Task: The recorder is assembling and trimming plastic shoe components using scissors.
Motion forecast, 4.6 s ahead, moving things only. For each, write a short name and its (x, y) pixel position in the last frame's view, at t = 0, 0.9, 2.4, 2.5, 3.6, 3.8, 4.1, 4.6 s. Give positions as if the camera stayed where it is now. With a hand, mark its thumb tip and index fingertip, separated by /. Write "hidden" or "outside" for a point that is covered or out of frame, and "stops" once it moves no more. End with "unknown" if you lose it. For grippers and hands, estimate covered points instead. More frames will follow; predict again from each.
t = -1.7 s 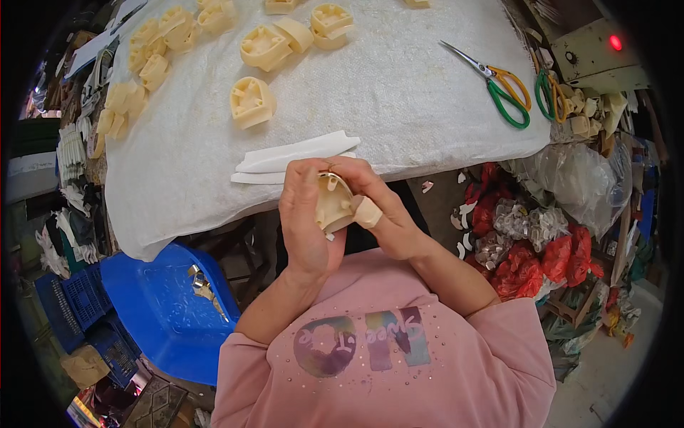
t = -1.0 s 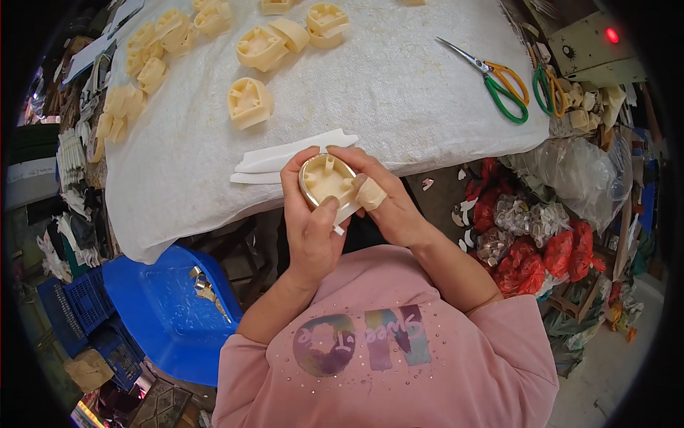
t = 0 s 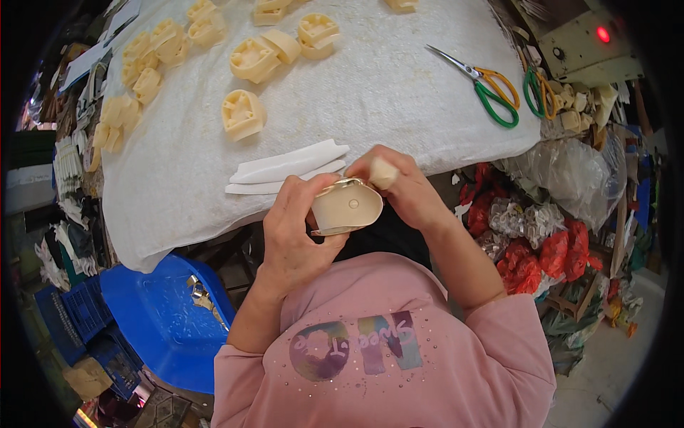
cream plastic heel with gold wrap: (346, 207) (349, 198) (306, 178) (307, 177) (353, 206) (331, 196) (329, 193) (330, 200)
left hand: (342, 223)/(332, 177) (358, 210)/(333, 179) (272, 177)/(302, 139) (273, 177)/(305, 141) (354, 233)/(356, 169) (361, 232)/(332, 166) (351, 213)/(320, 165) (350, 215)/(328, 177)
right hand: (366, 165)/(351, 165) (360, 172)/(347, 161) (364, 194)/(356, 161) (362, 196)/(357, 164) (372, 201)/(367, 176) (381, 199)/(374, 164) (353, 214)/(348, 199) (356, 212)/(356, 203)

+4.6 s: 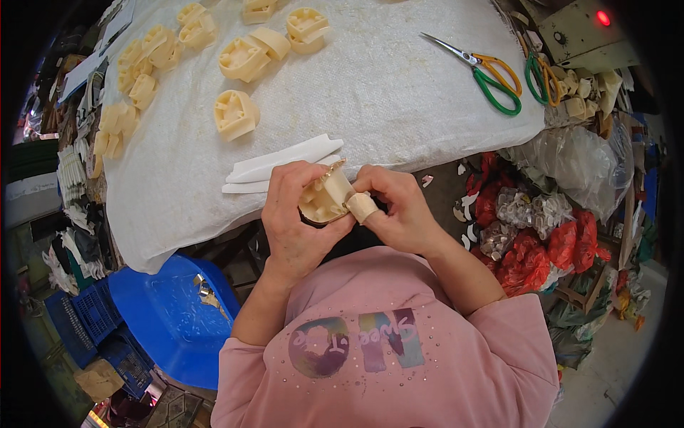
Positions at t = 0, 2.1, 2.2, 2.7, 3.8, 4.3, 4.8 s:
cream plastic heel with gold wrap: (326, 196) (244, 214) (242, 215) (258, 213) (367, 168) (368, 163) (371, 160)
green and orange scissors: (479, 66) (479, 66) (479, 66) (470, 67) (435, 203) (431, 198) (474, 170)
left hand: (348, 210)/(322, 173) (266, 232)/(213, 176) (264, 235)/(212, 179) (285, 230)/(244, 190) (364, 187)/(370, 141) stops
right hand: (352, 207)/(353, 198) (386, 163)/(376, 145) (381, 162)/(370, 146) (486, 89)/(477, 62) (420, 228)/(416, 213) (410, 225)/(407, 211) (470, 219)/(477, 163)

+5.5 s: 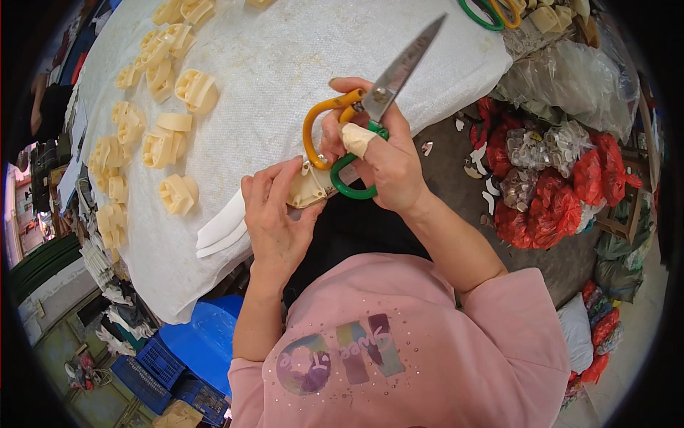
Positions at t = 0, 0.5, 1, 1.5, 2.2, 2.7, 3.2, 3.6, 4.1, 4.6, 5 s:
cream plastic heel with gold wrap: (309, 186) (309, 182) (301, 173) (301, 173) (300, 173) (205, 325) hidden hidden hidden hidden hidden
green and orange scissors: (364, 116) (403, 107) (430, 125) (420, 134) (419, 33) (382, 24) stops
white-backed gold wrapping strip: (222, 226) (222, 226) (222, 226) (222, 226) (222, 226) (222, 226) (210, 235) (211, 236) (211, 238) (207, 226) (193, 235)
left hand: (312, 205)/(300, 160) (312, 204)/(297, 161) (305, 191)/(285, 152) (305, 197)/(284, 154) (303, 194)/(278, 154) (209, 318)/(197, 325) (204, 301)/(189, 298) (251, 257)/(242, 253) (257, 252)/(249, 242) (256, 248)/(246, 239) (239, 247)/(221, 219)
right hand: (342, 128)/(330, 79) (385, 112)/(369, 66) (423, 139)/(399, 67) (420, 144)/(388, 78) (379, 68)/(391, 17) (376, 51)/(362, 24) (245, 229)/(236, 222) (244, 225)/(241, 218) (244, 228)/(243, 221) (241, 207)/(229, 205) (246, 223)/(216, 228)

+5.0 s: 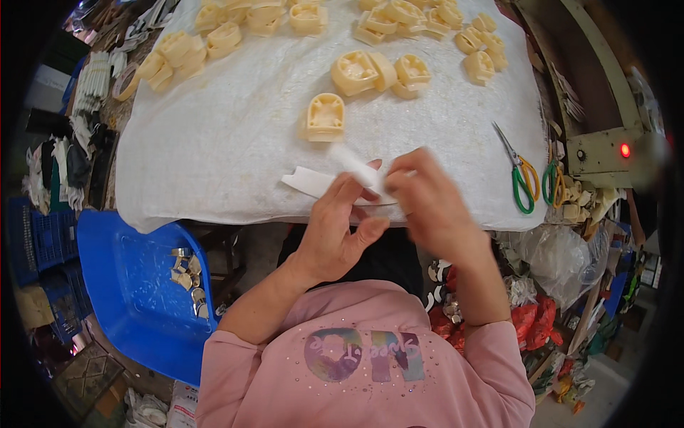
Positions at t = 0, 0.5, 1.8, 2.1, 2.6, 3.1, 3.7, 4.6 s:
white-backed gold wrapping strip: (359, 171) (341, 171) (352, 196) (351, 203) (361, 214) (371, 218) (374, 206) (385, 220)
cream plastic heel block: (411, 73) (411, 73) (414, 228) (403, 235) (405, 238) (407, 233) (404, 225) (397, 223)
left hand: (379, 215)/(375, 181) (325, 166)/(355, 148) (348, 191)/(372, 174) (350, 198)/(373, 179) (357, 210)/(385, 186) (361, 219)/(382, 187) (341, 207)/(359, 193) (374, 231)/(372, 211)
right hand: (400, 203)/(391, 187) (438, 98)/(424, 60) (410, 232)/(439, 216) (404, 230)/(424, 220) (413, 230)/(428, 226) (411, 224)/(431, 219) (407, 235)/(411, 225) (399, 244)/(391, 225)

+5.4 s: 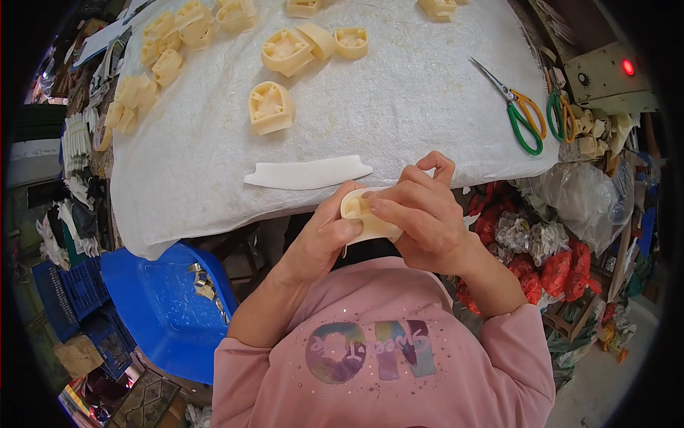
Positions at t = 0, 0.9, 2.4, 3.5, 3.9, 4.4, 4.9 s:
white-backed gold wrapping strip: (344, 203) (348, 199) (365, 214) (350, 193) (349, 169) (389, 200) (378, 200)
cream plastic heel block: (367, 216) (364, 204) (380, 227) (371, 208) (335, 195) (375, 229) (374, 219)
left hand: (355, 223)/(379, 198) (340, 210)/(337, 204) (368, 217)/(358, 212) (363, 228)/(366, 225) (337, 212)/(325, 214) (368, 250)/(366, 259) (367, 238)/(368, 249)
right hand: (385, 223)/(370, 211) (387, 214)/(374, 196) (402, 228)/(383, 215) (385, 218)/(378, 209) (387, 256)/(380, 218) (427, 209)/(410, 188) (408, 223)/(387, 199)

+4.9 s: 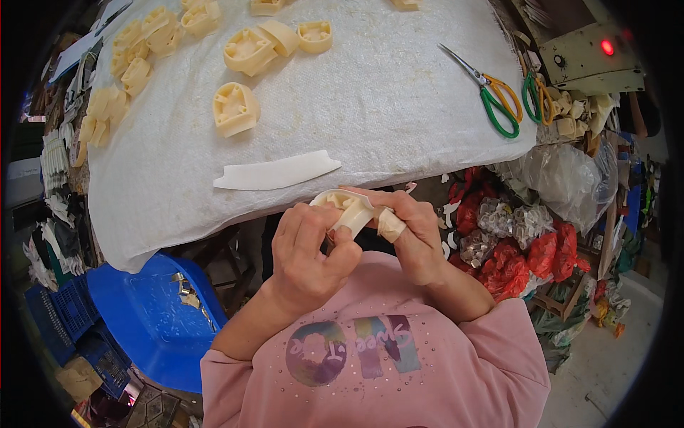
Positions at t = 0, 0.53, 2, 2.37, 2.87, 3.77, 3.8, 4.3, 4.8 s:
white-backed gold wrapping strip: (347, 195) (371, 205) (363, 201) (368, 196) (369, 201) (344, 190) (345, 187) (347, 199) (346, 210)
cream plastic heel block: (345, 214) (360, 223) (362, 224) (353, 212) (356, 207) (348, 216) (348, 213) (348, 225) (349, 225)
left hand: (340, 234)/(341, 245) (352, 233)/(340, 234) (350, 216)/(340, 208) (349, 207)/(336, 201) (356, 209)/(341, 199) (332, 201)/(342, 166) (330, 198)/(343, 165) (340, 198)/(338, 160) (334, 204)/(327, 151)
right hand: (381, 216)/(357, 193) (376, 222)/(351, 178) (367, 207)/(366, 201) (382, 181)/(376, 172) (390, 204)/(385, 168) (348, 240)/(366, 165) (347, 241)/(367, 164) (373, 203)/(341, 170) (344, 206)/(328, 195)

